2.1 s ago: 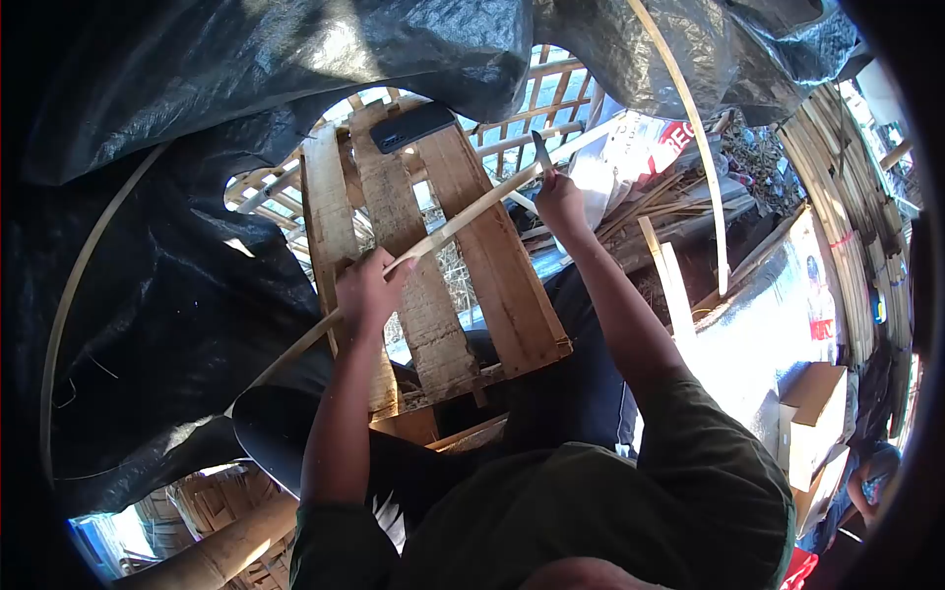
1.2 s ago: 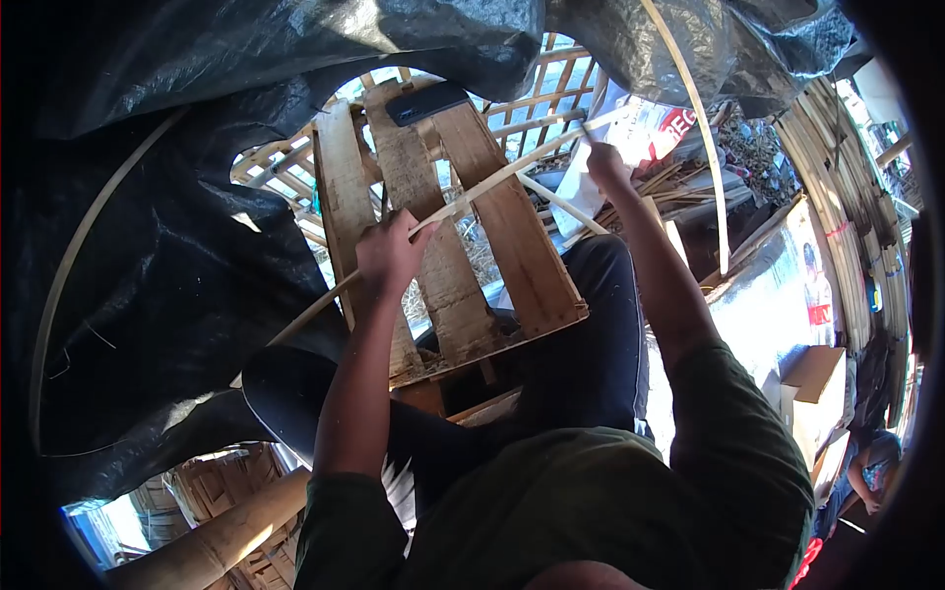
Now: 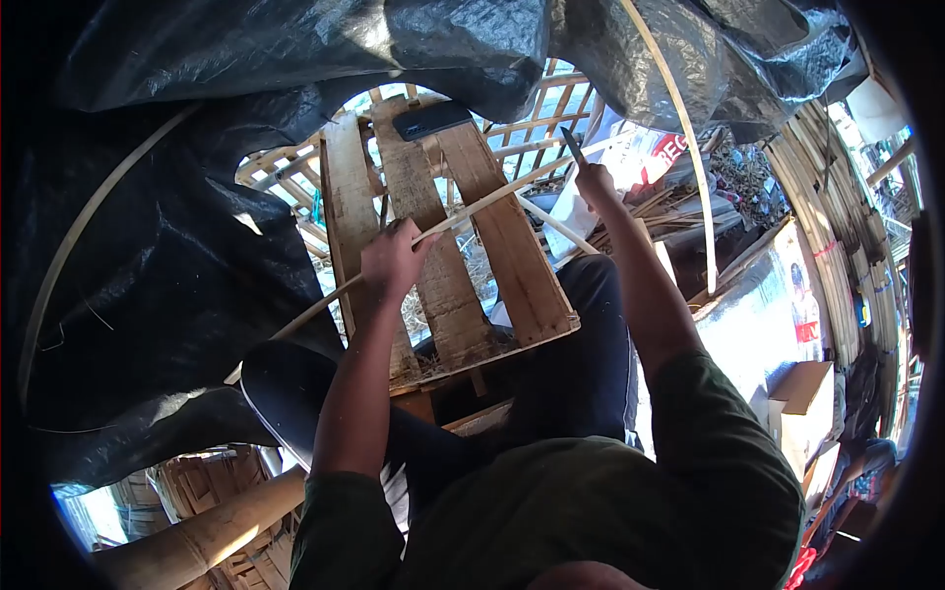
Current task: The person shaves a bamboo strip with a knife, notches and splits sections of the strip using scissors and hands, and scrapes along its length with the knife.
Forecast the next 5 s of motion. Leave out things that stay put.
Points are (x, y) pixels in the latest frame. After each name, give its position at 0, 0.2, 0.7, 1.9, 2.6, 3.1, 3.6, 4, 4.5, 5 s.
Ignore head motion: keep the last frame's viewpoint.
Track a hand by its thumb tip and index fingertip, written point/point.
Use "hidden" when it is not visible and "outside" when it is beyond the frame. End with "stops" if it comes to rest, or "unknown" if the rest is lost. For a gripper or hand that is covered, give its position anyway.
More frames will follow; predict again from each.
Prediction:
long thin bamboo strip: (440, 227) (435, 227) (433, 231) (436, 230) (429, 231) stops
knife with pink handle: (576, 152) (505, 179) (568, 158) (562, 157) (538, 164) (478, 197) (507, 187) (518, 189) (532, 189) (496, 211)
right hand: (566, 177)/(567, 183) (532, 194)/(533, 185) (560, 184)/(562, 181) (556, 166)/(562, 171) (535, 184)/(535, 177) (487, 201)/(502, 209) (510, 199)/(521, 207) (521, 205)/(530, 220) (536, 197)/(536, 210) (512, 211)/(521, 225)

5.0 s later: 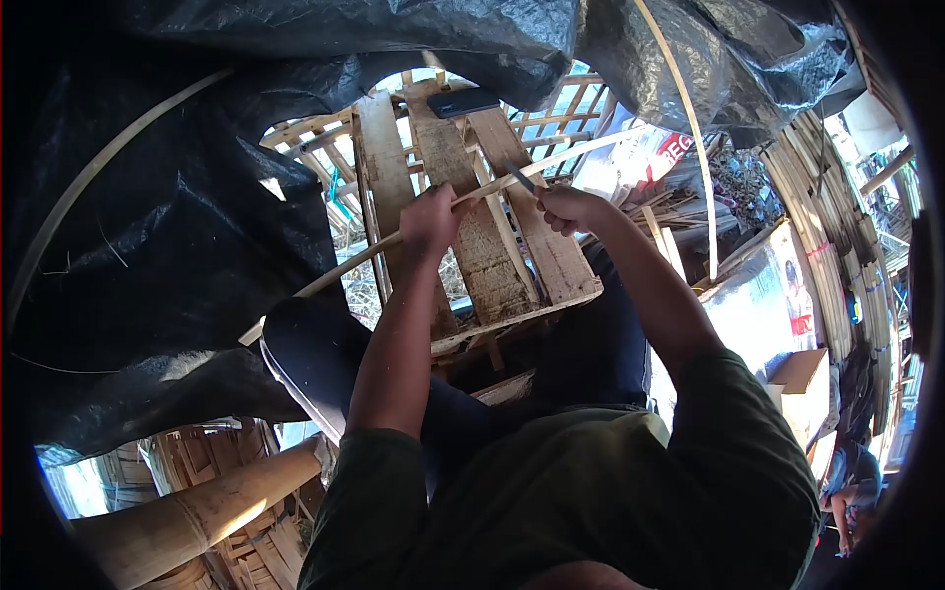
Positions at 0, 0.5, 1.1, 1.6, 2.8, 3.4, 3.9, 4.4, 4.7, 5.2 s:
long thin bamboo strip: (464, 198) (459, 202) (468, 207) (482, 202) (483, 201) (483, 201) (494, 196) stops
knife with pink handle: (527, 183) (563, 165) (546, 139) (584, 144) (558, 159) (596, 149) (603, 148) (596, 153) (604, 151) (593, 149)
left hand: (478, 201)/(451, 202) (473, 204)/(451, 205) (414, 245)/(405, 240) (434, 234)/(426, 230) (445, 231)/(435, 229) stops
right hand: (542, 184)/(550, 197) (561, 178)/(570, 188) (555, 159)/(557, 151) (585, 150)/(584, 169) (558, 159)/(565, 181) (592, 147)/(595, 174) stops

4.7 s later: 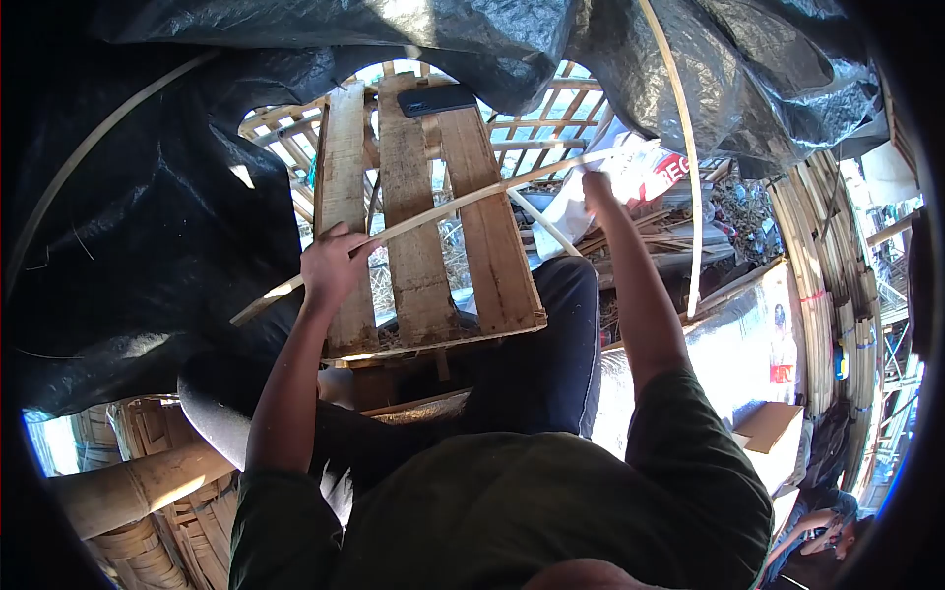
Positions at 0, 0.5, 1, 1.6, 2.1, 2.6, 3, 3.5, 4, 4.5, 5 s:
long thin bamboo strip: (442, 211) (438, 212) (436, 214) (434, 215) (434, 216) (438, 210) (440, 209) (460, 201) (449, 219) (453, 206) (472, 189)
knife with pink handle: (585, 167) (571, 163) (550, 166) (571, 163) (549, 167) (634, 75) (589, 162) (581, 144) (521, 209) (549, 173) (565, 149)
left hand: (378, 243)/(366, 240) (379, 243)/(368, 241) (378, 245)/(366, 242) (377, 246)/(365, 243) (375, 246)/(367, 245) (379, 245)/(368, 242) (373, 242)/(365, 246) (361, 241)/(358, 233) (320, 250)/(325, 239) (328, 243)/(335, 231) (459, 196)/(450, 191)
right hand: (579, 168)/(573, 184) (572, 168)/(568, 191) (552, 179)/(554, 194) (564, 170)/(562, 191) (562, 170)/(562, 194) (642, 88)/(640, 116) (590, 167)/(582, 189) (574, 164)/(566, 183) (574, 200)/(570, 213) (556, 191)/(563, 178) (566, 168)/(569, 167)

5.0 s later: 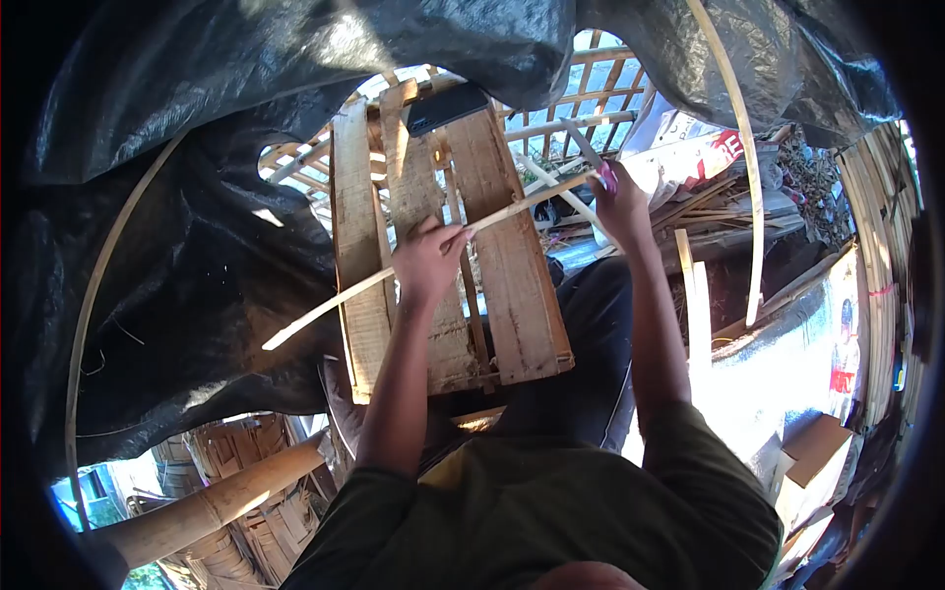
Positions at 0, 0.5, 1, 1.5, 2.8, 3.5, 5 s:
long thin bamboo strip: (484, 223) (503, 214) (494, 219) (474, 231) (463, 237) stops
knife with pink handle: (592, 156) (603, 166) (604, 163) (575, 166) (575, 182) (580, 193) (567, 190)
right hand: (594, 182)/(599, 177) (612, 182)/(608, 202) (588, 195)/(589, 195) (591, 185)/(593, 192) (594, 182)/(597, 213) (610, 181)/(600, 197) (582, 197)/(580, 217)

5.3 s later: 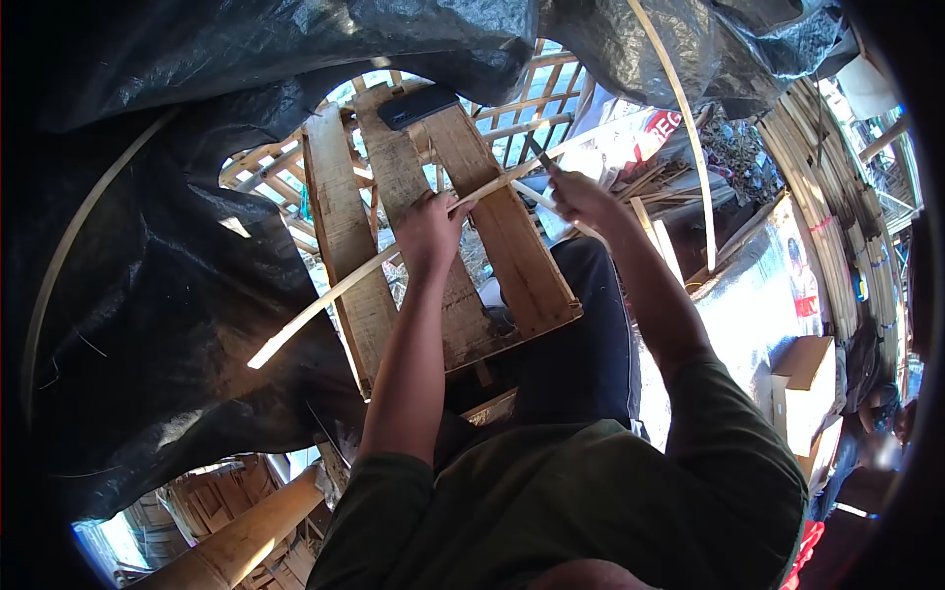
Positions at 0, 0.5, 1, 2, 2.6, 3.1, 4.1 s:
knife with pink handle: (543, 159) (545, 162) (545, 163) (585, 159) (540, 165) (547, 165) (545, 156)
right hand: (554, 167)/(558, 183) (559, 162)/(562, 174) (558, 167)/(564, 178) (573, 158)/(578, 173) (557, 171)/(560, 183) (558, 177)/(565, 188) (552, 158)/(556, 185)

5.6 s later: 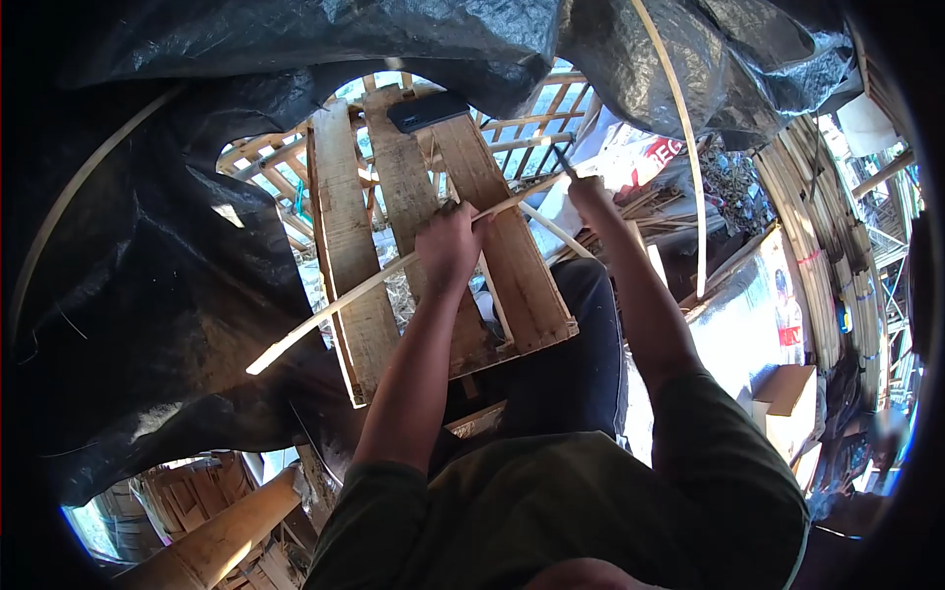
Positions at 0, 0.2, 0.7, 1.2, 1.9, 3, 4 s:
knife with pink handle: (567, 167) (580, 167) (586, 176) (583, 178) (607, 172) (549, 178) (551, 182)
right hand: (565, 176)/(570, 200) (574, 175)/(576, 200) (580, 169)/(577, 194) (588, 170)/(578, 194) (578, 187)/(569, 194) (561, 184)/(557, 200) (554, 192)/(554, 214)

